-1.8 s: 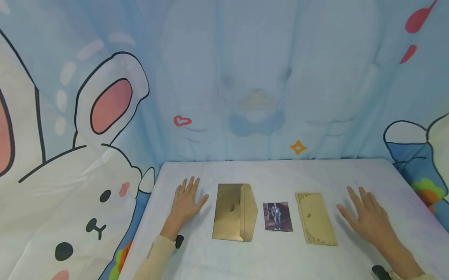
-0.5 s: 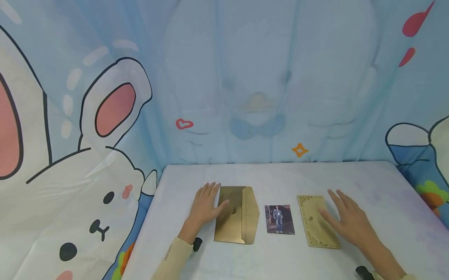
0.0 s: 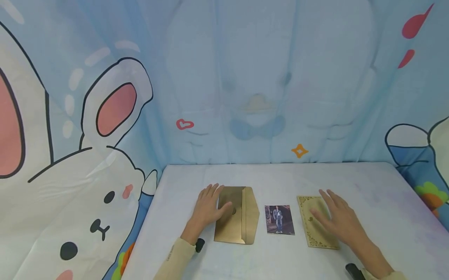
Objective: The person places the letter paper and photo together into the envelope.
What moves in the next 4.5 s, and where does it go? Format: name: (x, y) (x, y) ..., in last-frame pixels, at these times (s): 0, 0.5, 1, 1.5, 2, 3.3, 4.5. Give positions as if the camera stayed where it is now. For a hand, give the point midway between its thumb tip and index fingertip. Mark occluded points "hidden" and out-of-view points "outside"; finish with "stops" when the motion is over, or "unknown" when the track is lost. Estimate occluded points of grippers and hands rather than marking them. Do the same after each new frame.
left hand: (239, 192) (243, 194) (248, 194) (251, 197) (253, 199) (257, 204) (257, 207)
right hand: (325, 197) (315, 198) (300, 197) (286, 200) (276, 204) (259, 210) (258, 212)

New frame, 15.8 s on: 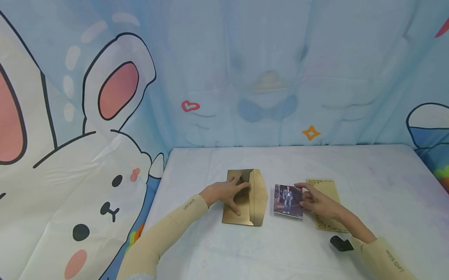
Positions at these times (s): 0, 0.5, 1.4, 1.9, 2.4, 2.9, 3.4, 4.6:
photo of a person: (288, 201) (285, 201) (279, 201) (276, 199) (273, 198) (269, 199) (265, 199) (260, 198)
right hand: (307, 192) (304, 192) (296, 190) (294, 188) (291, 188) (286, 189) (283, 189) (278, 188)

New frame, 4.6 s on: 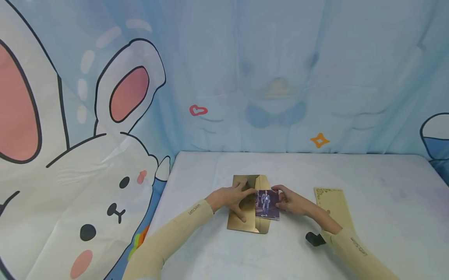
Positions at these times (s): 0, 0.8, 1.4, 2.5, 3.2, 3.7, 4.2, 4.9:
photo of a person: (266, 205) (262, 204) (261, 204) (260, 203) (258, 203) (256, 204) hidden hidden
right hand: (284, 195) (279, 195) (274, 194) (271, 192) (270, 190) (267, 189) stops

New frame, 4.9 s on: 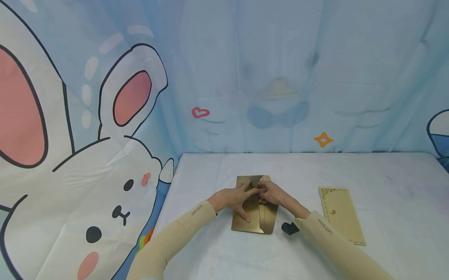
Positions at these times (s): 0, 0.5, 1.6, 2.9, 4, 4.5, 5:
right hand: (270, 190) (272, 189) (302, 197) (332, 196) (351, 201) (359, 204) (366, 204)

